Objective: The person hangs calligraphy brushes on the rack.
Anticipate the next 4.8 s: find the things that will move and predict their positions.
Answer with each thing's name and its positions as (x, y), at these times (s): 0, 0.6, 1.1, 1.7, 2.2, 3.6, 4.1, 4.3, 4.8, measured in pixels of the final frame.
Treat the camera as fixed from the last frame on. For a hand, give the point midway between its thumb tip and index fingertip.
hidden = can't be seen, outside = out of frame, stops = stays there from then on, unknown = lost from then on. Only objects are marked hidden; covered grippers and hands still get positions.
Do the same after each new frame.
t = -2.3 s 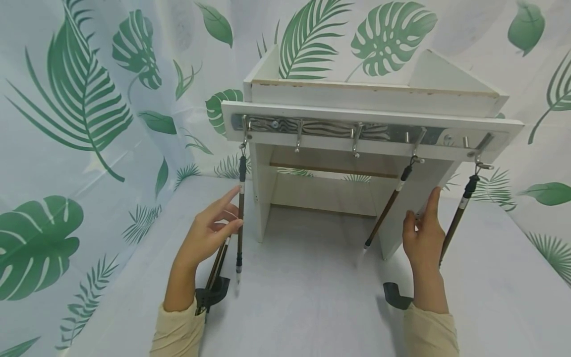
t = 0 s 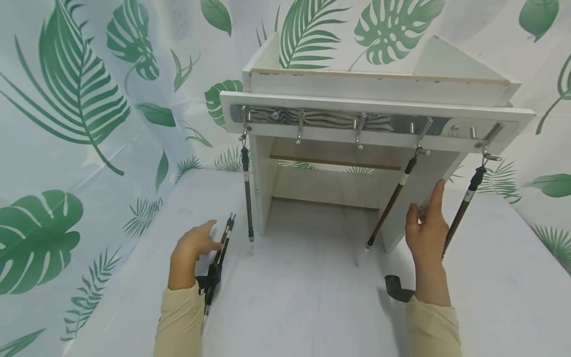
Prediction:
brown calligraphy brush: (218, 256) (218, 256) (219, 254) (220, 245) (211, 230) (261, 208) (282, 207) stops
left hand: (229, 234) (230, 238) (233, 241) (236, 226) (230, 199) (268, 194) (290, 193) (291, 194) (295, 196)

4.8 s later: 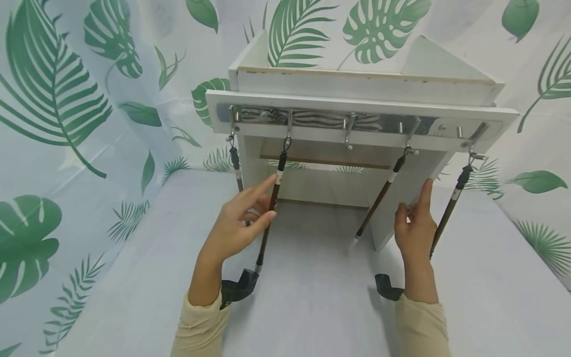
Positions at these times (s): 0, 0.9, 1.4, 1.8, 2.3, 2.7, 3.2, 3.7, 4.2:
brown calligraphy brush: (271, 212) (272, 212) (273, 211) (276, 205) (289, 196) stops
black calligraphy brush: (209, 269) (209, 269) (209, 269) (209, 269) (209, 269) (209, 269) (209, 269) (209, 269) (219, 249)
left hand: (285, 197) (284, 195) (285, 196) (286, 198) (285, 199) (282, 200) (261, 221) (233, 234) (231, 245)

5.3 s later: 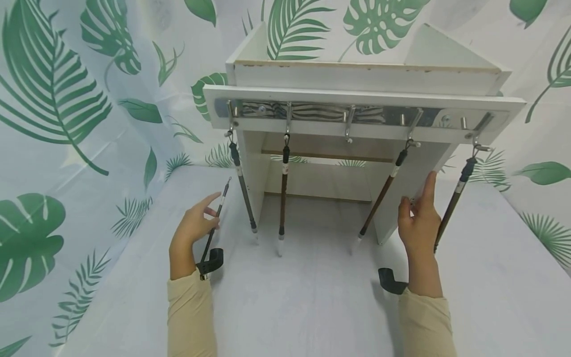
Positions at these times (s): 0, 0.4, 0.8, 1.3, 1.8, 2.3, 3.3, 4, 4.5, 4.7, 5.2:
black calligraphy brush: (212, 230) (211, 221) (208, 204) (229, 202) (290, 213) (327, 212) (342, 216) (339, 214) (339, 214) (338, 214) (343, 216)
left hand: (229, 206) (227, 193) (218, 181) (233, 183) (296, 193) (326, 195) (344, 197) (342, 194) (343, 193) (343, 192) (348, 195)

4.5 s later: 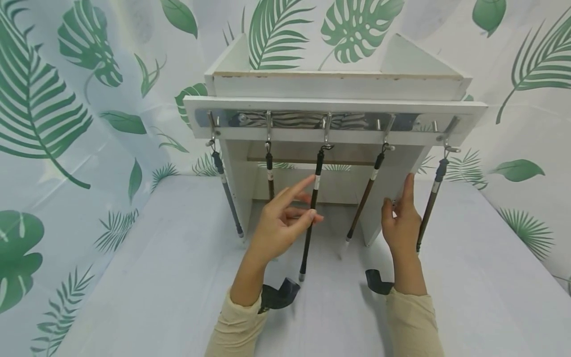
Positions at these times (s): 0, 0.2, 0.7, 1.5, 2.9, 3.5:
black calligraphy brush: (311, 215) (312, 215) (317, 217) (317, 213) (315, 202) (314, 197)
left hand: (325, 196) (325, 195) (330, 197) (330, 196) (327, 196) (323, 209)

